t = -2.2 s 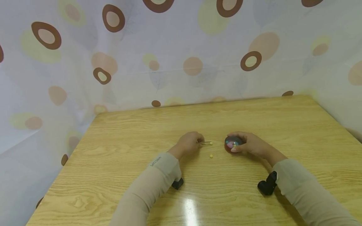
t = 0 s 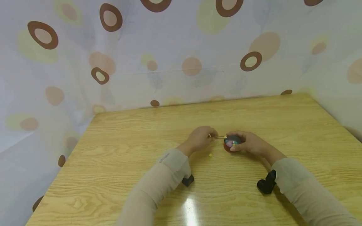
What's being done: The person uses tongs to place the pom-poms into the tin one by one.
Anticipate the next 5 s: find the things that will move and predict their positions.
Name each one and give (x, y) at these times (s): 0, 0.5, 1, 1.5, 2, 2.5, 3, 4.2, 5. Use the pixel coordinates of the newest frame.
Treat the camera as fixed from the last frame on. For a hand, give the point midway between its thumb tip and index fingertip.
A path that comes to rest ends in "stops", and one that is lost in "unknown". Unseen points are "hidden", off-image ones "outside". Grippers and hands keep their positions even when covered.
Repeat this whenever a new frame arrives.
small metal tongs: (217, 137) (222, 138) (219, 138) (213, 140) (207, 143) (204, 149) (202, 153) (203, 151) (213, 142)
yellow pom-pom: (210, 155) (210, 155) (210, 155) (210, 155) (210, 155) (210, 155) (210, 155) (210, 153) (221, 144)
left hand: (219, 137) (223, 137) (221, 137) (214, 139) (208, 142) (205, 147) (204, 151) (205, 150) (214, 141)

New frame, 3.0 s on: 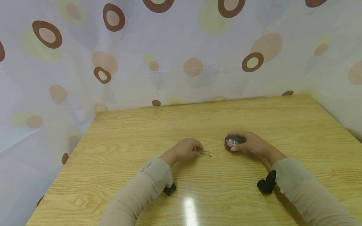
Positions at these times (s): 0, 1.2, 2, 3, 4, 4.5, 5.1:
small metal tongs: (203, 153) (204, 151) (214, 143) (224, 140) (217, 140) (210, 142) (202, 143)
yellow pom-pom: (211, 155) (211, 153) (221, 144) (233, 140) (234, 144) stops
left hand: (205, 150) (205, 150) (215, 141) (225, 139) (218, 140) (212, 142) (205, 143)

